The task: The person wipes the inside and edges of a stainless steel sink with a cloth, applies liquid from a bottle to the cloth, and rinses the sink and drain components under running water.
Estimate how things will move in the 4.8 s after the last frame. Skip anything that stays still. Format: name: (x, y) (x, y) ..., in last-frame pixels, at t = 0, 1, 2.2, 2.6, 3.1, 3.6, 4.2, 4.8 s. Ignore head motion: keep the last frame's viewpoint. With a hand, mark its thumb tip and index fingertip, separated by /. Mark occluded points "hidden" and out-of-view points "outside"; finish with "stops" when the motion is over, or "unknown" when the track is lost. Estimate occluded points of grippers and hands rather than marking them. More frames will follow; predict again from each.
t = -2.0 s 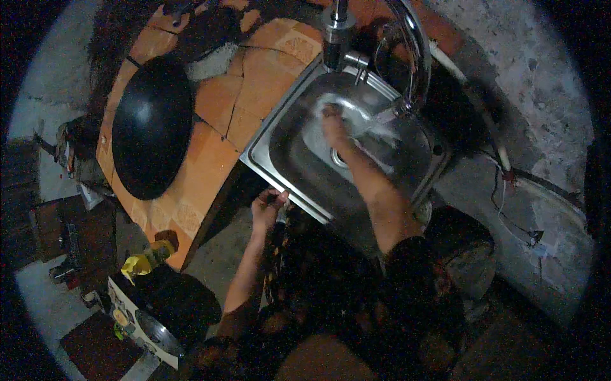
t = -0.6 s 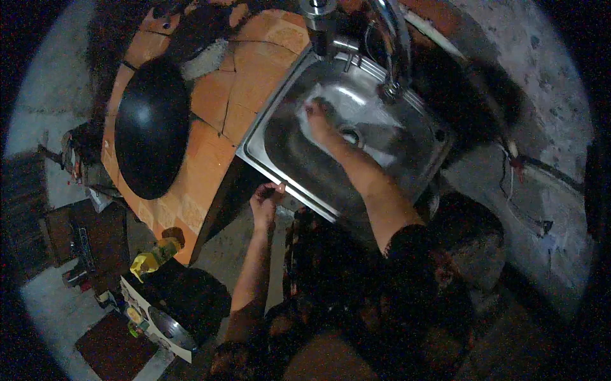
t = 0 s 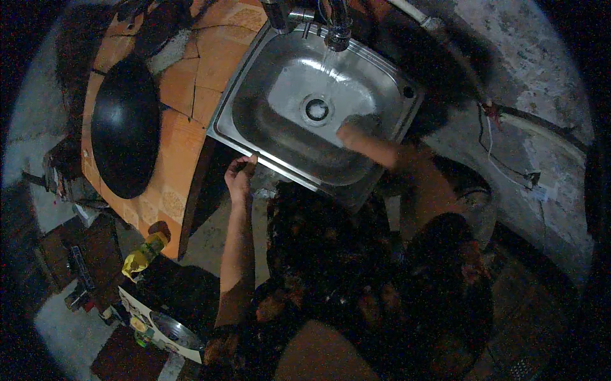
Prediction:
right hand: (345, 138)/(344, 136) (292, 103)/(290, 101) (302, 139)/(300, 134) (316, 80)/(315, 76) (346, 116)/(345, 109) (277, 133)/(269, 121) (328, 160)/(323, 156) (348, 86)/(346, 79)

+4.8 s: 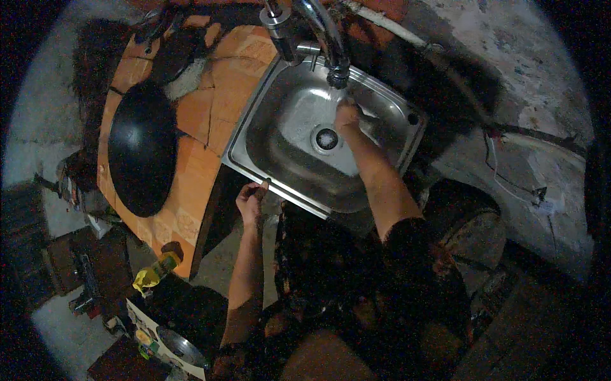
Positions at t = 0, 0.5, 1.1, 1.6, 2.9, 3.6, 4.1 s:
right hand: (350, 108)/(348, 101) (341, 166)/(341, 163) (303, 167)/(298, 160) (326, 109)/(320, 109) (293, 161)/(288, 155) (337, 128)/(341, 122) (336, 129)/(343, 122)

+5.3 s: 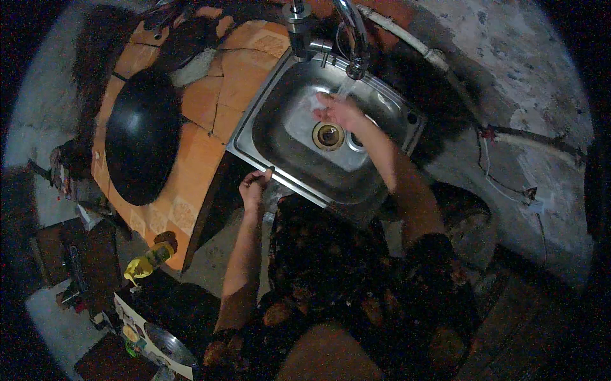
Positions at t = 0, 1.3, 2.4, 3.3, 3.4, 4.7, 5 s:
round metal mesh sink strainer: (361, 136) (361, 136) (361, 136) (332, 137) (328, 138) (298, 132) (325, 126)
right hand: (319, 98)/(318, 99) (289, 141)/(289, 138) (354, 144)/(360, 136) (339, 137)/(348, 133) (336, 139)/(343, 138) (302, 133)/(304, 139) (330, 131)/(334, 133)

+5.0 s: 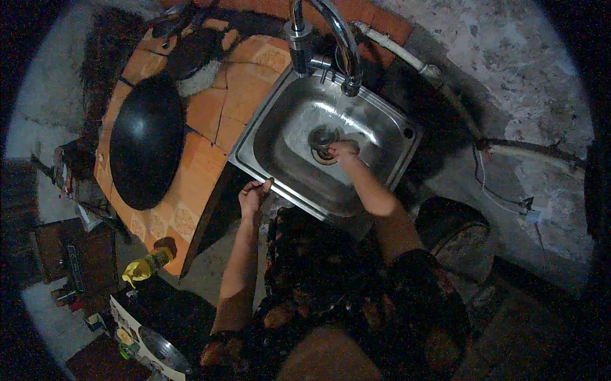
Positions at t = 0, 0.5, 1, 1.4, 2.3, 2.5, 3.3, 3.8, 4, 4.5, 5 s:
round metal mesh sink strainer: (323, 139) (335, 133) (335, 127) (341, 133) (343, 126) (349, 139) (356, 130) (347, 118) (348, 132) (337, 130) (337, 133)
right hand: (328, 144)/(331, 145) (342, 140)/(347, 139) (340, 133)/(344, 133) (345, 139)/(349, 136) (336, 139)/(342, 141) (338, 145)/(343, 148) (348, 136)/(348, 139) (349, 128)/(349, 130) (348, 139)/(350, 139) (339, 140)/(341, 138) (338, 141)/(339, 143)

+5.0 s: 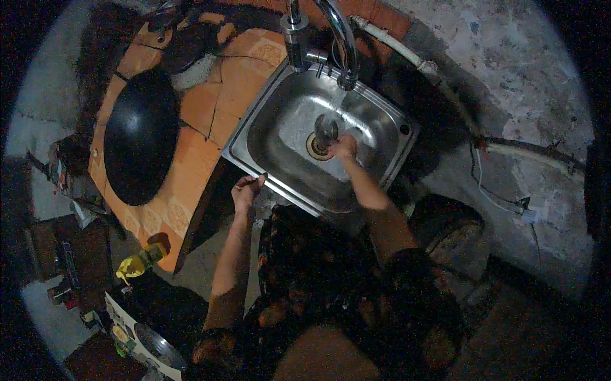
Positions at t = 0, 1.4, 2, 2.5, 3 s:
round metal mesh sink strainer: (327, 129) (321, 127) (268, 143) (254, 124) (253, 139)
left hand: (261, 178)/(252, 180) (306, 138)/(307, 137) (254, 156)/(253, 162) (236, 138)/(236, 147) (238, 149)/(238, 155)
right hand: (329, 137)/(330, 139) (328, 144)/(327, 145) (332, 112)/(338, 110) (342, 154)/(343, 152) (299, 171)/(297, 168)

